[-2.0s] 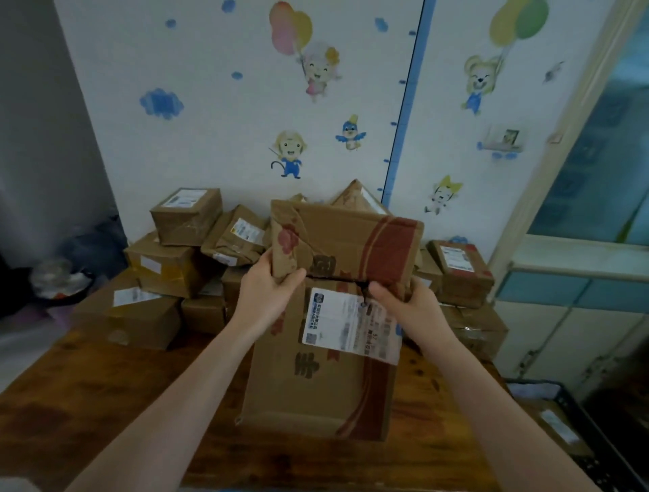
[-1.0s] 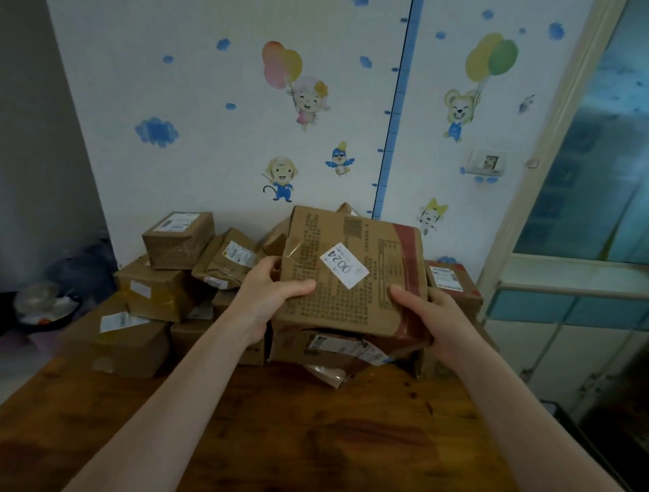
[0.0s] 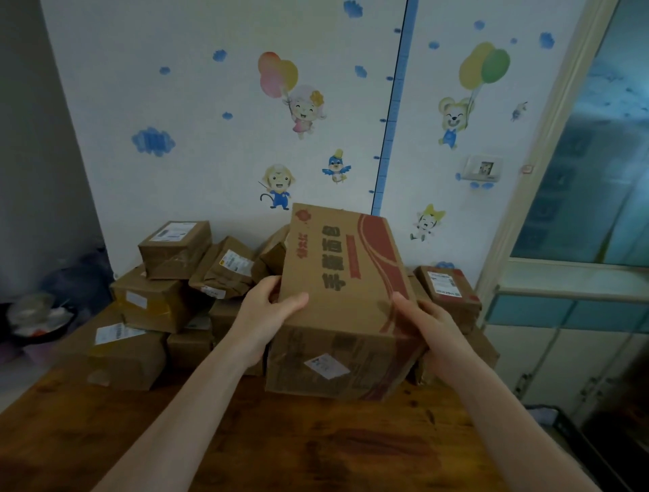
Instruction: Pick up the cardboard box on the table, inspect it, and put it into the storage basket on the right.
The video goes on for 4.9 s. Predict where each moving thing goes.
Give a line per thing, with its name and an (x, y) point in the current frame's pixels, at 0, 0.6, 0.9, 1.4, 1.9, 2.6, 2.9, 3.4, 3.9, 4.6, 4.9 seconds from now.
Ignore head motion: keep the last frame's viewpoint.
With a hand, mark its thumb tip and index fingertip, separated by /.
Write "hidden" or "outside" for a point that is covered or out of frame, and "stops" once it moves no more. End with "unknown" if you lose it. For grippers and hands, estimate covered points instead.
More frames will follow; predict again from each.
torn cardboard box with red stripe: (343, 299) (348, 301) (348, 306) (340, 310) (343, 297) (339, 289) (342, 300) (331, 312) (321, 288) (324, 330) (330, 332)
left hand: (309, 291)/(300, 276) (311, 296)/(285, 286) (308, 279)/(295, 274) (301, 282)/(300, 249) (312, 280)/(299, 241) (305, 267)/(285, 263) (280, 264)/(282, 267) (292, 290)/(282, 265) (296, 295)/(272, 273) (306, 308)/(278, 287) (312, 307)/(280, 288)
right hand: (386, 300)/(394, 297) (384, 304)/(402, 291) (391, 300)/(393, 290) (433, 253)/(400, 287) (414, 287)/(406, 289) (425, 293)/(389, 315) (415, 310)/(398, 313) (391, 306)/(372, 325) (360, 323)/(362, 317) (349, 309)/(357, 304) (353, 309)/(366, 294)

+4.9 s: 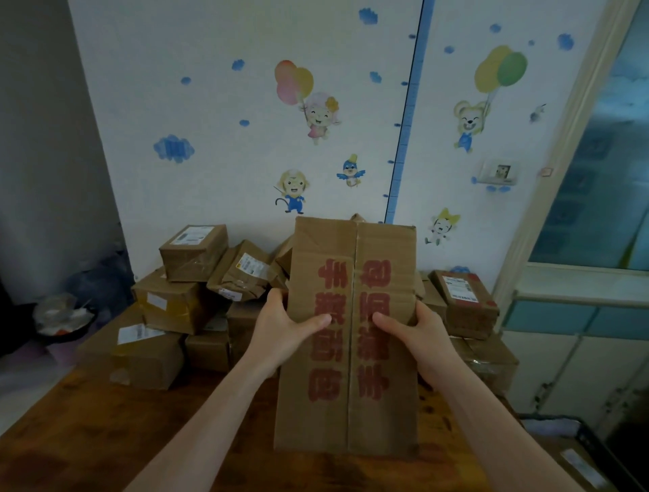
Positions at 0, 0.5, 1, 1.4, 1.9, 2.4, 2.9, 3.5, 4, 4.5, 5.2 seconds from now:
torn cardboard box with red stripe: (349, 335) (356, 303) (355, 299) (374, 290) (376, 277) (372, 308) (369, 290) (359, 291) (351, 306) (390, 315) (600, 351)
left hand: (331, 310)/(299, 291) (334, 303)/(311, 270) (315, 258)/(316, 254) (328, 263)/(337, 263) (338, 273)/(327, 257) (347, 279)/(314, 228) (342, 295)/(311, 249) (329, 272)/(304, 273) (320, 326)/(319, 305) (357, 329)/(350, 316) (574, 356)/(571, 348)
right hand: (371, 313)/(385, 297) (382, 293)/(388, 281) (411, 277)/(391, 273) (421, 273)/(415, 270) (420, 282)/(417, 272) (402, 315)/(407, 292) (438, 281)/(406, 292) (418, 309)/(416, 315) (403, 319)/(411, 302) (444, 331)/(454, 320) outside

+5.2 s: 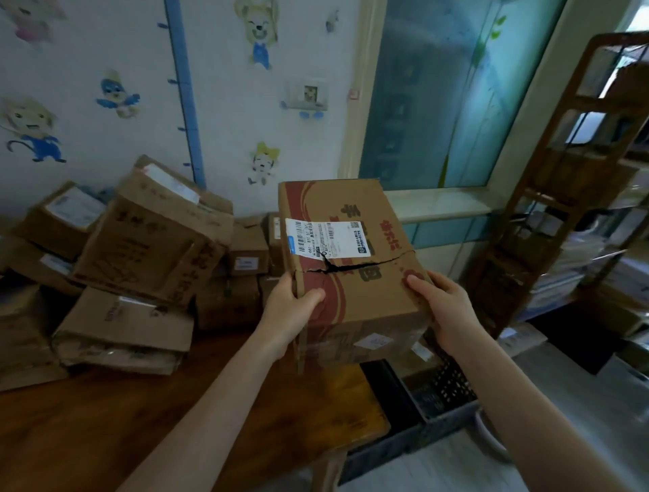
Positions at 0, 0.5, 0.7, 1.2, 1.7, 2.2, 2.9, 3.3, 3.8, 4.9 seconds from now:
torn cardboard box with red stripe: (347, 272) (426, 270) (438, 265) (457, 283) (462, 308) (457, 344) (450, 371) (446, 379) (442, 387) (434, 394)
left hand: (322, 282)/(319, 274) (408, 273)/(405, 263) (420, 266)/(420, 257) (445, 279)/(442, 272) (450, 300)/(446, 296) (438, 330)/(432, 330) (423, 359)/(420, 359) (420, 368)/(415, 366) (416, 377)/(413, 375) (417, 403)/(407, 391)
right hand: (405, 274)/(410, 268) (474, 273)/(475, 271) (477, 271)/(477, 271) (485, 279)/(487, 288) (486, 310)/(485, 317) (474, 353)/(474, 358) (455, 388)/(455, 392) (454, 398)/(453, 397) (453, 406)/(451, 403) (454, 401)/(453, 404)

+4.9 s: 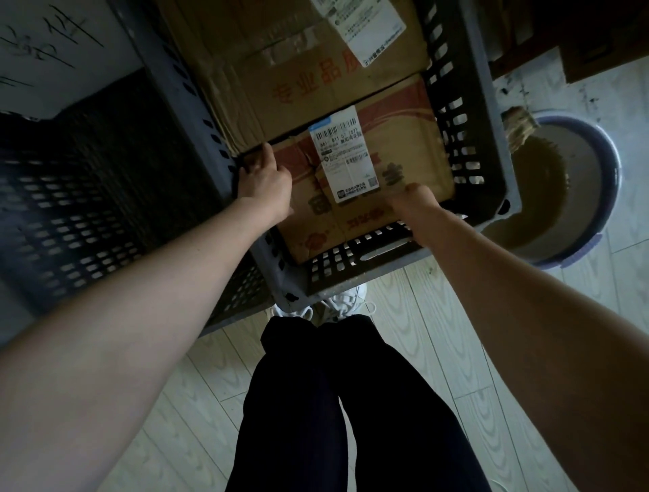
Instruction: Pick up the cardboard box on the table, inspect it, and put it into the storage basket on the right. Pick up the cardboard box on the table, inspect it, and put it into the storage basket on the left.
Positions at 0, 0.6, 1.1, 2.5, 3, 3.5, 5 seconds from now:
torn cardboard box with red stripe: (350, 170) (334, 173) (334, 173) (334, 173) hidden hidden hidden
left hand: (292, 207)/(276, 168) (303, 178)/(280, 167) unknown
right hand: (389, 209)/(391, 202) (367, 202)/(375, 185) unknown

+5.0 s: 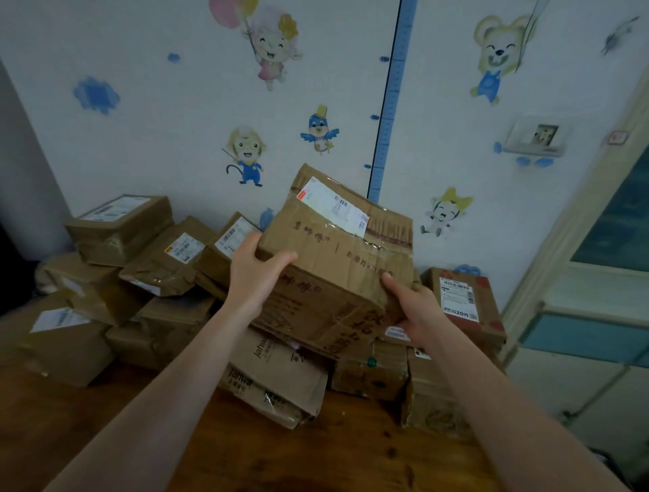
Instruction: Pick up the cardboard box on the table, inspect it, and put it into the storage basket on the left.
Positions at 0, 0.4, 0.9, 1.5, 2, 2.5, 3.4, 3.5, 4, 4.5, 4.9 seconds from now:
crumpled taped cardboard box with white label: (333, 262) (351, 230) (358, 237) (351, 274) (354, 271) (371, 245) (350, 258) (356, 268) (350, 247) (343, 262) (346, 250)
left hand: (294, 248)/(286, 237) (297, 236)/(292, 221) (317, 232)/(302, 214) (315, 227)/(310, 217) (316, 230)/(308, 215) (313, 241)/(292, 234) (315, 251)/(277, 201) (322, 257)/(290, 214) (322, 234)/(294, 208) (317, 239)/(292, 211) (313, 243)/(283, 213)
right hand: (380, 276)/(386, 284) (403, 252)/(409, 253) (406, 257)/(415, 254) (411, 227)/(425, 221) (417, 228)/(434, 218) (437, 235)/(451, 236) (393, 265)/(409, 270) (398, 253)/(408, 257) (395, 262)/(412, 251) (402, 244)/(409, 239) (412, 224)/(409, 240)

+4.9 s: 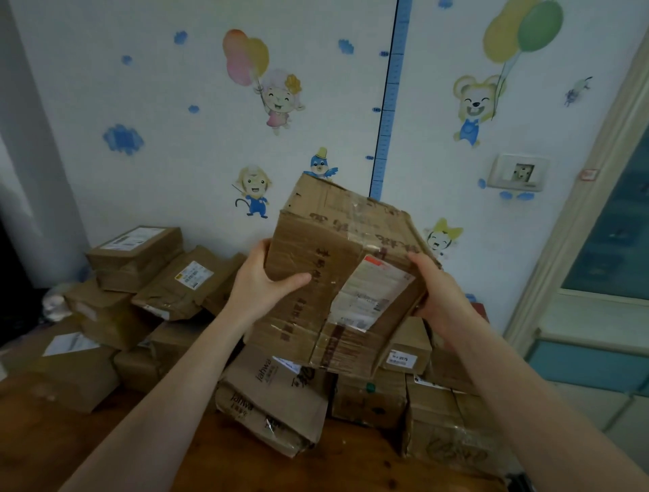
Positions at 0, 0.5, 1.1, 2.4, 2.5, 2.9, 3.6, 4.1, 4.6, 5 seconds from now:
crumpled taped cardboard box with white label: (343, 276) (350, 234) (351, 225) (358, 243) (357, 243) (351, 249) (353, 253) (357, 266) (354, 283) (351, 283)
left hand: (312, 269)/(286, 243) (302, 261)/(292, 242) (302, 249)/(290, 234) (306, 254)/(293, 246) (307, 253)/(289, 246) (304, 246)/(277, 246) (315, 258)/(290, 238) (312, 271)/(283, 245) (313, 259)/(287, 244) (310, 252)/(293, 232)
right hand: (400, 252)/(399, 268) (391, 276)/(395, 274) (391, 265)/(401, 258) (385, 270)/(402, 253) (386, 268)/(402, 254) (395, 257)/(404, 256) (385, 270)/(399, 255) (401, 253)/(406, 254) (402, 255)/(409, 251) (394, 262)/(406, 251)

